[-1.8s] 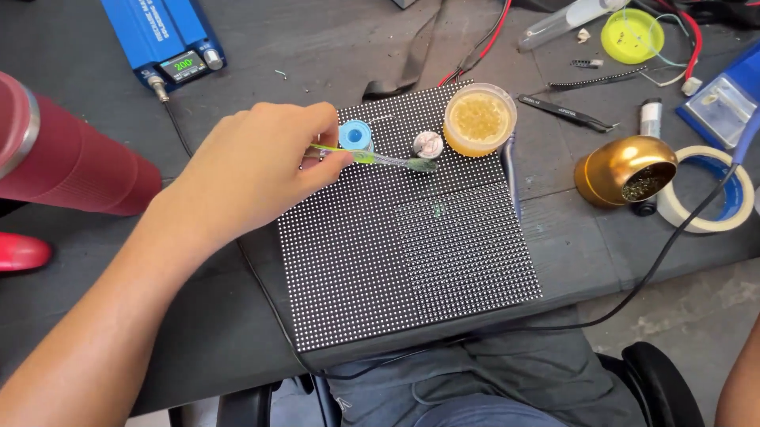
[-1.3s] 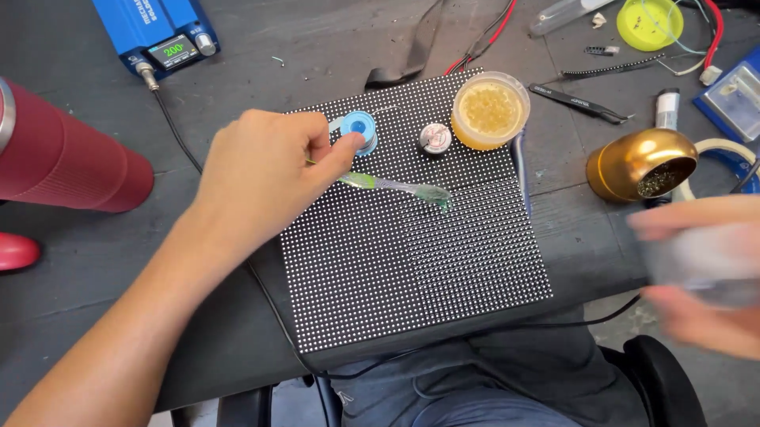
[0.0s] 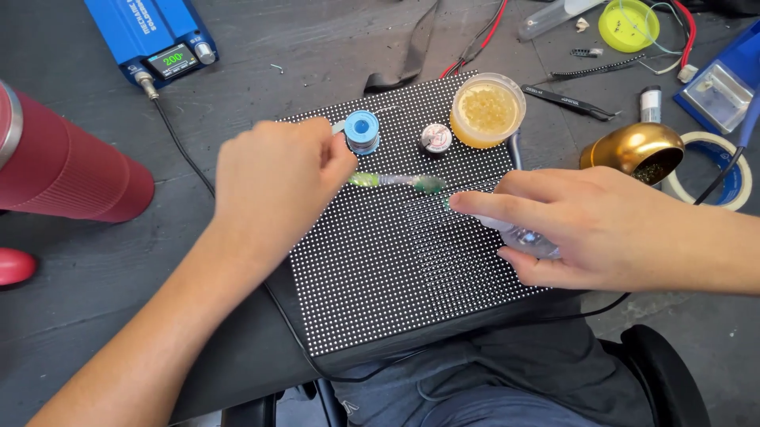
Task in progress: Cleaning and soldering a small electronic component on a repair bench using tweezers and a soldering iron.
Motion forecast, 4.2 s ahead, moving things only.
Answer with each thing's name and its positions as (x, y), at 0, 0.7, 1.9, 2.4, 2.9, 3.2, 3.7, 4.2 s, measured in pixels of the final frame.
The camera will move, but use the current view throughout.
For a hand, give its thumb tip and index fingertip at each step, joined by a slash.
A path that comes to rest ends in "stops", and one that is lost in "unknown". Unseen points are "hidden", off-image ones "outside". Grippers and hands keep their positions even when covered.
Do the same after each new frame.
green and clear toothbrush: (360, 179) (355, 177) (355, 176) (360, 179) (368, 187) (372, 187) (375, 182) (388, 191)
clear spray bottle: (522, 236) (523, 236) (542, 255) (539, 249) (554, 236) (550, 231) stops
left hand: (332, 145)/(316, 169) (328, 139)/(303, 171) (329, 138)/(301, 172) (337, 141)/(309, 175) (341, 155)/(324, 180) (345, 149)/(325, 178) (351, 145)/(335, 173) (361, 149)/(340, 179)
right hand: (511, 250)/(461, 201) (505, 257)/(459, 206) (517, 271)/(484, 214) (516, 271)/(481, 214) (520, 281)/(498, 191) (517, 282)/(497, 188) stops

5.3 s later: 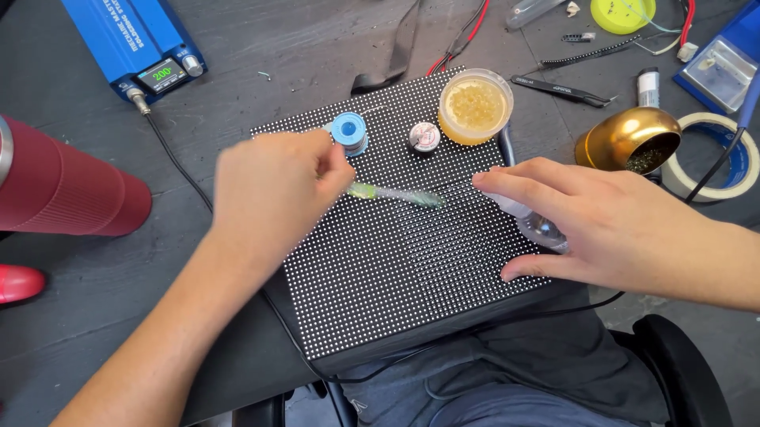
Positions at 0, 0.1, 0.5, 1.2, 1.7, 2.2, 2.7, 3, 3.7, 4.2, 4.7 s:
green and clear toothbrush: (360, 190) (354, 186) (360, 191) (369, 202) (357, 186) (371, 194) (377, 200) (344, 194) (361, 197) (359, 191) (318, 138)
clear spray bottle: (537, 223) (535, 222) (536, 223) (536, 224) (537, 222) (535, 225) (538, 223) (537, 222) (536, 224) (534, 219) (555, 215)
left hand: (330, 151)/(310, 180) (330, 155)/(316, 181) (330, 153)/(312, 181) (337, 159)/(316, 187) (322, 156)/(304, 183) (337, 158)/(319, 188) (344, 162)/(325, 193) (310, 159)/(294, 185) (333, 158)/(312, 186) (333, 157)/(316, 184) (281, 90)/(246, 150)
right hand: (508, 278)/(479, 181) (507, 279)/(481, 181) (506, 279)/(480, 181) (508, 279)/(479, 181) (506, 280)/(481, 183) (508, 278)/(482, 181) (507, 282)/(481, 182) (507, 281)/(481, 181) (509, 281)/(483, 181) (511, 282)/(485, 183) (553, 282)/(547, 173)

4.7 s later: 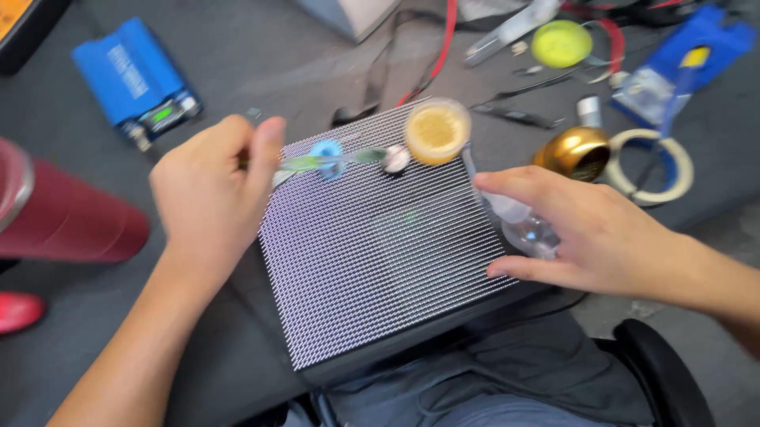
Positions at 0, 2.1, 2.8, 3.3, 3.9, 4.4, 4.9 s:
green and clear toothbrush: (299, 163) hidden hidden hidden (261, 133) (255, 141) (255, 141)
clear spray bottle: (528, 229) outside stops
silver tweezers with holes: (280, 177) (280, 177) (280, 177) (280, 177) (280, 177) (283, 155) (292, 158)

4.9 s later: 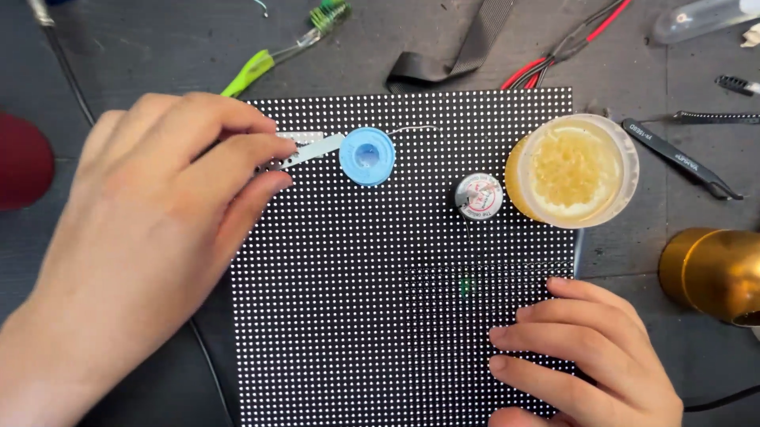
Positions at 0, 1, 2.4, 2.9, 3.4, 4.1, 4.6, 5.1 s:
silver tweezers with holes: (289, 158) (277, 324) (405, 271) (404, 237) (413, 240) (438, 243) stops
left hand: (275, 181)/(281, 148) (131, 215)/(146, 169) (399, 361)/(400, 358) (397, 325)/(393, 315) (385, 310)/(393, 304) (392, 275)/(394, 264) (394, 271)/(397, 261) (399, 272)/(402, 261)
right hand: (496, 422)/(489, 363) (451, 405)/(464, 333) unknown

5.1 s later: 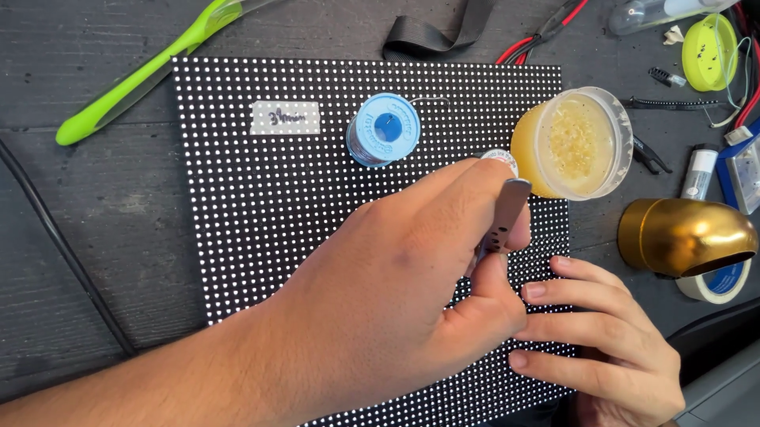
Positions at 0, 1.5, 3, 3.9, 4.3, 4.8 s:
silver tweezers with holes: (500, 228) (505, 242) (508, 248) (515, 251) stops
left hand: (489, 264)/(503, 250) (489, 272)/(507, 260) (494, 274)/(511, 271) (507, 284)/(526, 268) (506, 289)/(531, 274) (511, 291)/(531, 270)
right hand: (600, 417)/(512, 360) outside/(515, 361) outside/(518, 363) outside/(527, 368) outside/(527, 368) outside/(529, 368)

